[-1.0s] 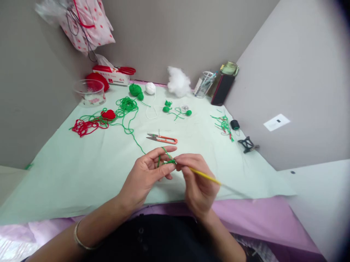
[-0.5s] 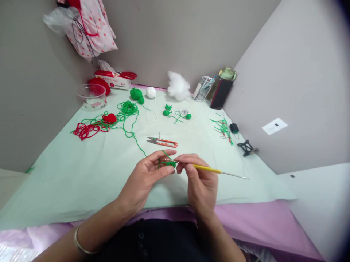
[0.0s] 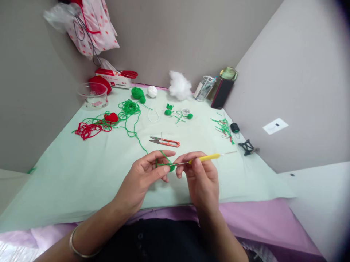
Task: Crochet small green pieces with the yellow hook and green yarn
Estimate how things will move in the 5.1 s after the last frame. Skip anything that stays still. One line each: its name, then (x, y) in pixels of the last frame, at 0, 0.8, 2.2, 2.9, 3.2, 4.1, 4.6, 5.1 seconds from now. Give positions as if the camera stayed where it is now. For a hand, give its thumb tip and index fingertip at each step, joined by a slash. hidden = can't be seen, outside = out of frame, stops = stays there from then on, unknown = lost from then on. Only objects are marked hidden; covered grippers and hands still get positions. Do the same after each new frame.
yellow crochet hook: (205, 158) (171, 202) (200, 166) (201, 161) (194, 195) (185, 192) (202, 163) (209, 173)
small green crochet piece: (172, 167) (162, 164) (165, 166) (165, 169) (164, 168) (168, 167) (171, 166) (168, 171)
left hand: (172, 165)/(175, 154) (164, 160)/(165, 147) (170, 166)/(167, 147) (166, 166)/(163, 145) (165, 166)/(163, 146) (174, 166)/(173, 150) (173, 166)/(172, 153) (170, 165)/(170, 155)
right hand: (194, 157)/(184, 161) (164, 176)/(154, 170) (180, 163)/(173, 161) (187, 161)/(177, 162) (174, 180)/(164, 175) (173, 170)/(166, 164) (184, 159)/(175, 159) (187, 170)/(176, 167)

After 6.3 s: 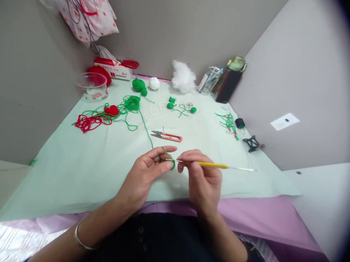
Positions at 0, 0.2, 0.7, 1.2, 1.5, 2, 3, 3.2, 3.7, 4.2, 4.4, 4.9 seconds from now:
yellow crochet hook: (211, 165) (210, 164) (218, 173) (204, 186) (214, 172) (189, 192) (218, 171) (202, 198) (204, 194) (206, 190) (211, 178) (215, 178)
left hand: (175, 160)/(176, 148) (177, 163)/(176, 148) (174, 162)/(176, 150) (174, 163)/(174, 148) (172, 158)/(176, 147) (176, 157)/(177, 146) (175, 162)/(177, 149) (173, 162)/(174, 146) (173, 159)/(170, 144) (173, 159)/(169, 143) (174, 160)/(170, 144) (175, 160)/(171, 144)
right hand: (192, 160)/(182, 160) (189, 159)/(181, 158) (194, 168)/(184, 165) (177, 173)/(169, 165) (193, 164)/(183, 160) (177, 167)/(171, 160) (194, 166)/(183, 163) (182, 177)/(172, 172) (183, 173)/(173, 169) (182, 173)/(173, 168) (187, 168)/(178, 166) (189, 167)/(181, 165)

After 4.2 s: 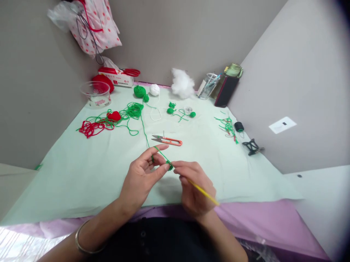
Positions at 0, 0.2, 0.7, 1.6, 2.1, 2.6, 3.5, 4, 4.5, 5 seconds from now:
yellow crochet hook: (204, 192) (209, 180) (212, 180) (217, 171) (216, 178) (213, 184) (207, 160) (210, 178) (205, 170) (212, 166)
small green crochet piece: (170, 166) (171, 166) (174, 166) (174, 166) (173, 166) (172, 166) (176, 173) (172, 165) (178, 168) (177, 170)
left hand: (172, 163)/(168, 147) (173, 163)/(170, 148) (174, 163)/(171, 149) (175, 162)/(175, 149) (169, 164)/(176, 155) (175, 161)/(176, 148) (180, 170)/(185, 157) (177, 159)/(178, 150) (181, 163)/(179, 147) (179, 163)/(180, 149)
right hand: (181, 176)/(172, 171) (186, 171)/(177, 169) (188, 171)/(179, 168) (196, 165)/(188, 163) (190, 172)/(181, 169) (189, 173)/(181, 167) (198, 159)/(188, 163) (188, 167)/(182, 161) (183, 164)/(176, 161) (192, 162)/(186, 160)

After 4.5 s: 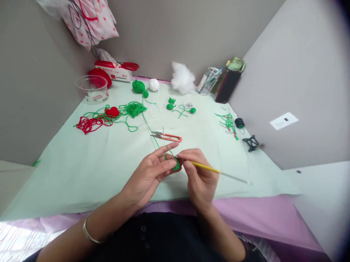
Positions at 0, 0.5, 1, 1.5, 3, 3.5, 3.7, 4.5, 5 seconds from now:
yellow crochet hook: (205, 167) (212, 162) (212, 156) (210, 194) (212, 162) (221, 174) (210, 187) (201, 187) (212, 161)
left hand: (180, 159)/(179, 143) (178, 160)/(179, 145) (178, 162)/(180, 147) (175, 161)/(176, 144) (180, 162)/(178, 146) (176, 162)/(177, 150) (177, 163)/(176, 149) stops
right hand: (183, 160)/(176, 157) (192, 158)/(185, 156) (201, 155)/(191, 157) (187, 178)/(178, 171) (192, 158)/(184, 157) (197, 168)/(187, 163) (185, 174)/(176, 167) (185, 168)/(179, 161) (196, 157)/(189, 157)

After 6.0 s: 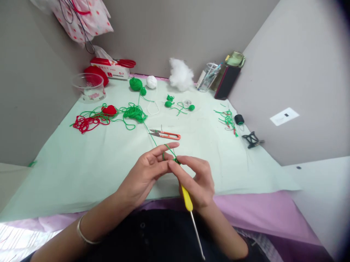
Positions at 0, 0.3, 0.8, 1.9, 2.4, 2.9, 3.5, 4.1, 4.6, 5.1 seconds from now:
yellow crochet hook: (186, 196) (215, 165) (215, 163) (207, 160) (210, 154) (206, 191) (208, 169) (212, 161) (220, 166) (211, 182)
loose green yarn pile: (134, 114) (134, 114) (134, 114) (134, 114) (134, 114) (134, 114) (135, 119) (135, 120) (135, 120) (137, 123)
right hand: (177, 170)/(170, 164) (195, 161)/(184, 159) (196, 159)/(186, 159) (188, 157)/(181, 155) (199, 154)/(188, 156) (180, 172)/(170, 165) (183, 163)/(175, 158) (190, 157)/(182, 154) (197, 162)/(186, 159) (187, 168)/(179, 162)

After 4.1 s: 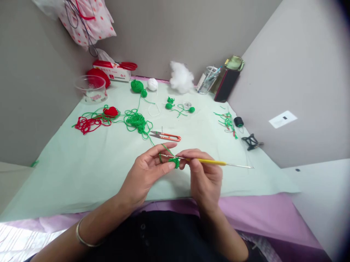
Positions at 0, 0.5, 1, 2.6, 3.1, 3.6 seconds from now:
yellow crochet hook: (211, 162) (219, 166) (211, 183) (184, 141) stops
small green crochet piece: (175, 162) (173, 165) (170, 160) (161, 143) (160, 142) (158, 142)
left hand: (178, 162)/(177, 146) (174, 160)/(175, 148) (174, 157)/(176, 146) (163, 131)/(158, 140) unknown
right hand: (190, 158)/(182, 155) (197, 163)/(186, 160) (187, 169)/(179, 163) unknown

